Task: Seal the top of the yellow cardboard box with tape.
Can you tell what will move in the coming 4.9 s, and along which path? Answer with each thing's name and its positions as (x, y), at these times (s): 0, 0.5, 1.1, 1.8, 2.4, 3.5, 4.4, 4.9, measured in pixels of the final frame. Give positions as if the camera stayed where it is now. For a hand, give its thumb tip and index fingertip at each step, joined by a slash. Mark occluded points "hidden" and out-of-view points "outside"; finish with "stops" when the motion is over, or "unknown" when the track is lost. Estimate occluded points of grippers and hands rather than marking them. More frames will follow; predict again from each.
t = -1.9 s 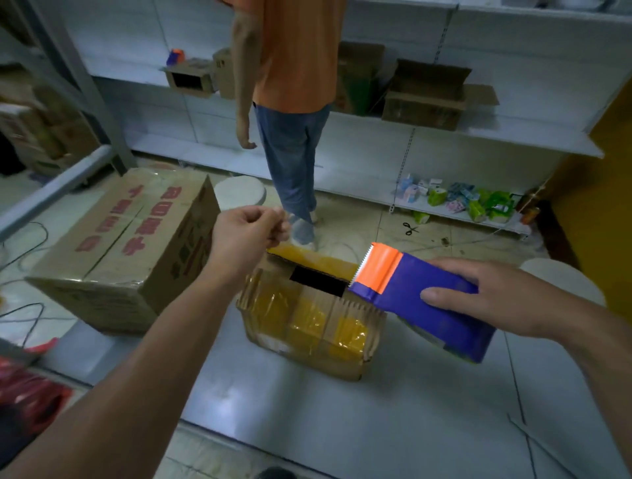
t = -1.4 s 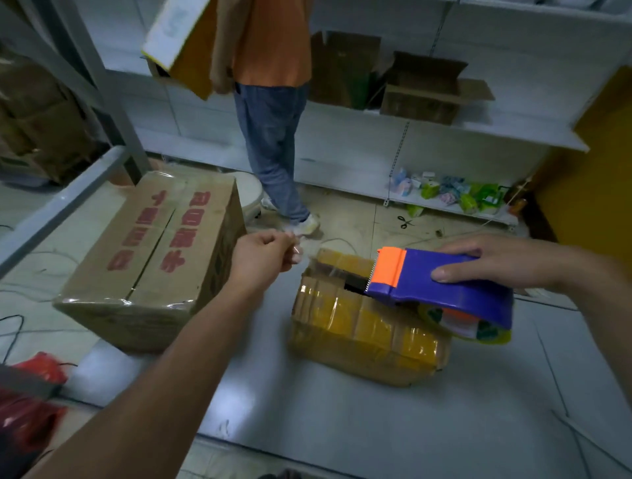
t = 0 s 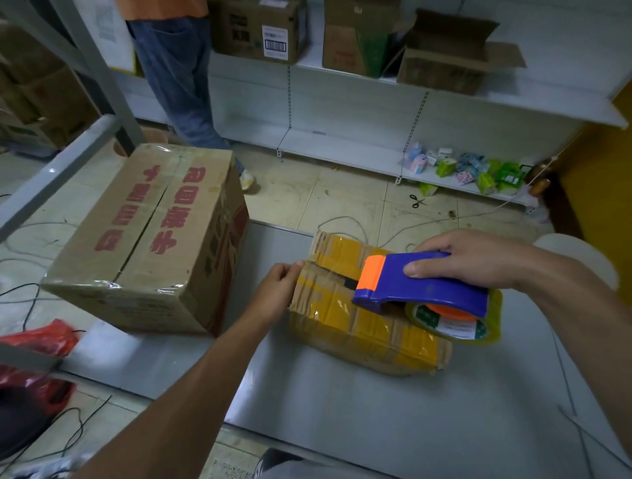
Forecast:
small yellow cardboard box: (363, 310) (366, 314) (365, 313) (375, 308) (382, 308) (399, 314) (434, 313) (420, 308)
blue and orange tape dispenser: (427, 292) (434, 294) (434, 295) (504, 306) (529, 332) (553, 331) (539, 345) (545, 360)
left hand: (299, 259)/(303, 274) (341, 340)/(368, 239) (343, 329)/(363, 239) (343, 329)/(363, 242) (336, 331)/(385, 250) (342, 336)/(384, 249) (432, 383)/(478, 268) (458, 373)/(460, 273)
right hand: (401, 262)/(403, 268) (406, 264)/(406, 266) (438, 272)/(420, 268) (515, 291)/(476, 271) (532, 326)/(503, 301) (576, 332)/(532, 304) (557, 349)/(516, 319) (577, 374)/(524, 332)

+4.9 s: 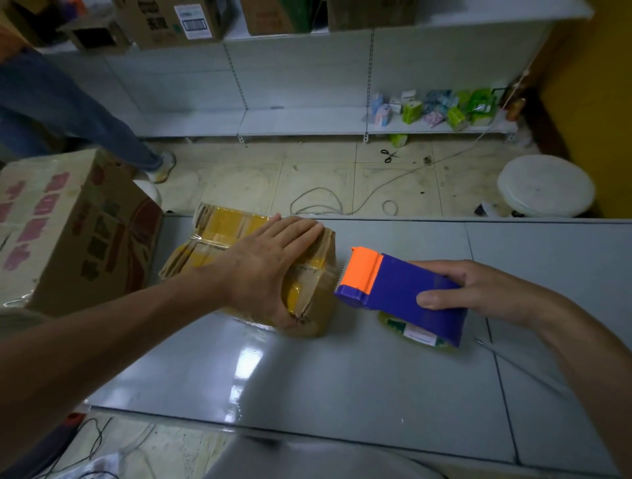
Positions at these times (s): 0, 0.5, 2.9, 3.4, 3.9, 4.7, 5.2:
small yellow cardboard box: (255, 269) (253, 273) hidden hidden (241, 279) stops
blue and orange tape dispenser: (403, 294) (421, 321) (411, 293) stops
right hand: (423, 302)/(393, 269) (427, 332)/(405, 299) (288, 328)/(283, 338) (301, 343)/(313, 368) (324, 324)/(313, 332) (244, 297)/(260, 256) (246, 315)/(258, 281)

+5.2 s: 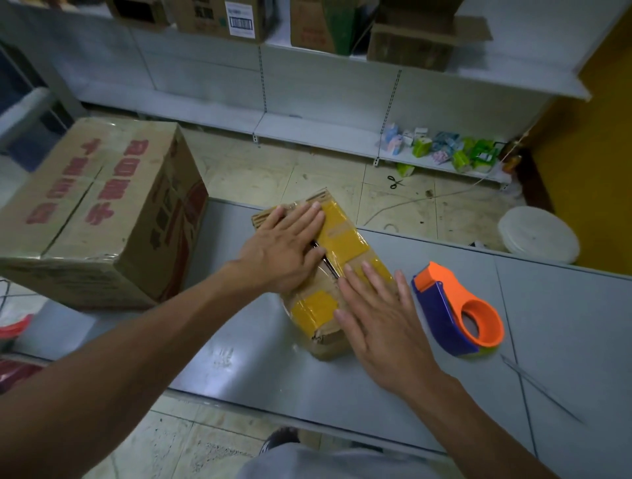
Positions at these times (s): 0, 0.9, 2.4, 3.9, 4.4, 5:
small yellow cardboard box: (322, 271) (339, 269) stops
blue and orange tape dispenser: (456, 310) (456, 310) (397, 360) (458, 370) (480, 348) (474, 332)
left hand: (325, 244)/(321, 204) (366, 199)/(351, 171) (365, 296)/(376, 303) (361, 270)/(370, 288) (282, 287)/(292, 298) (279, 286)/(290, 299)
right hand: (339, 305)/(338, 276) (370, 305)/(388, 276) (404, 426)/(408, 400) (503, 429)/(477, 386) (543, 394)/(504, 364) (540, 368)/(489, 341)

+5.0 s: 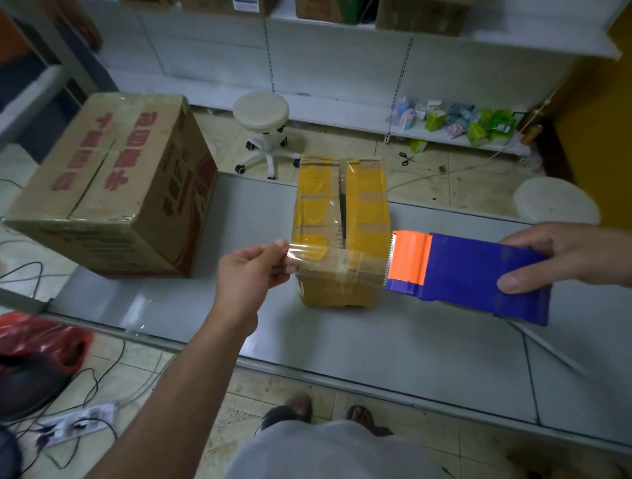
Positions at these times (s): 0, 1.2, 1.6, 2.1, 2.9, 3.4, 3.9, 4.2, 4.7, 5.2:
small yellow cardboard box: (342, 230) (342, 230) (342, 230) (345, 226) (346, 227) (353, 233) (361, 237) (356, 234) (358, 226) (362, 226)
blue and orange tape dispenser: (466, 276) (458, 275) (449, 277) (457, 277) (480, 287) (474, 286) (475, 276) (517, 276) (466, 274) (475, 280)
left hand: (282, 241)/(293, 254) (266, 260)/(260, 235) (322, 280)/(317, 238) (378, 312)/(394, 227) (374, 310)/(381, 234) (377, 318)/(386, 238) (383, 320)/(395, 236) (377, 317)/(386, 234) (378, 312)/(384, 233) (370, 246)/(358, 201)
right hand: (523, 296)/(483, 285) (496, 289)/(476, 287) (487, 289)/(467, 289) (494, 292)/(472, 288) (514, 295)/(491, 299) (456, 283)/(491, 290) (448, 268)/(487, 259) (507, 276)/(544, 282) (462, 298)/(487, 295) (387, 281)/(386, 245)

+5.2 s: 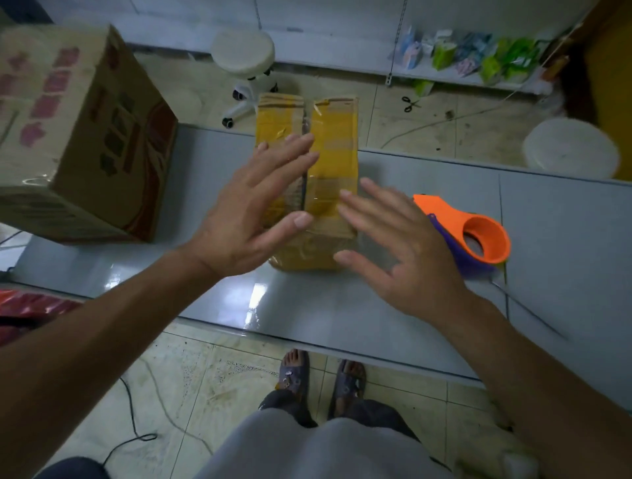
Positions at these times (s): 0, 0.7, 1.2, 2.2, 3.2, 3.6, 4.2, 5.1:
small yellow cardboard box: (308, 182) (298, 178) (306, 177) (290, 211) (289, 189) (302, 176) stops
blue and orange tape dispenser: (462, 235) (462, 235) (462, 235) (462, 235) (462, 235) (440, 234) (455, 226) (346, 262)
left hand: (314, 205)/(308, 150) (295, 205)/(285, 162) (251, 193)/(253, 171) (290, 175)/(285, 112) (283, 178)/(308, 156) (333, 169)/(340, 131) (327, 153)/(329, 117) (269, 205)/(306, 225)
right hand: (338, 246)/(341, 204) (319, 230)/(327, 188) (365, 206)/(376, 183) (374, 159)/(415, 137) (338, 206)/(342, 189) (436, 220)/(454, 219) (442, 245)/(479, 248) (308, 312)/(351, 291)

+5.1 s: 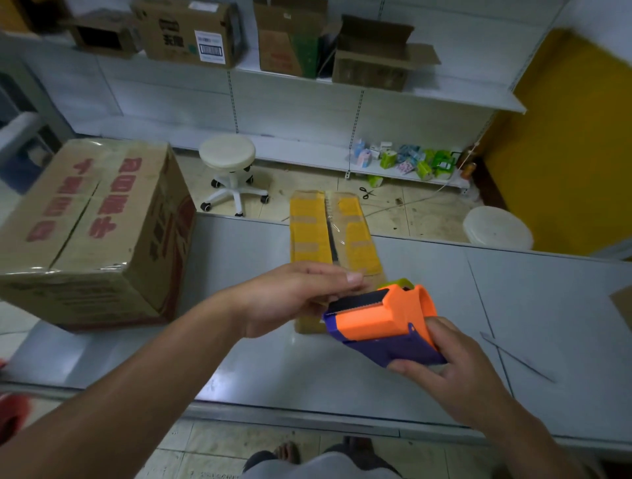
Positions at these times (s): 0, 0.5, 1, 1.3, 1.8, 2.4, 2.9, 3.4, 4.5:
blue and orange tape dispenser: (385, 324) (391, 348) (428, 332) (441, 328) (467, 344) (449, 290) (438, 288) (437, 291) (435, 293)
left hand: (358, 279)/(369, 293) (375, 303)/(376, 314) (384, 264)/(385, 266) (389, 261)/(393, 262) (328, 236)/(328, 236) (281, 276)/(281, 273) (283, 283)/(286, 281) (269, 298)/(264, 280) (370, 297)/(359, 247)
right hand: (394, 361)/(407, 345) (394, 387)/(411, 366) (458, 365)/(448, 343) (473, 355)/(453, 329) (514, 361)/(480, 343) (469, 289)/(453, 293) (450, 287)/(439, 291) (446, 292)/(438, 293) (446, 295)/(437, 295)

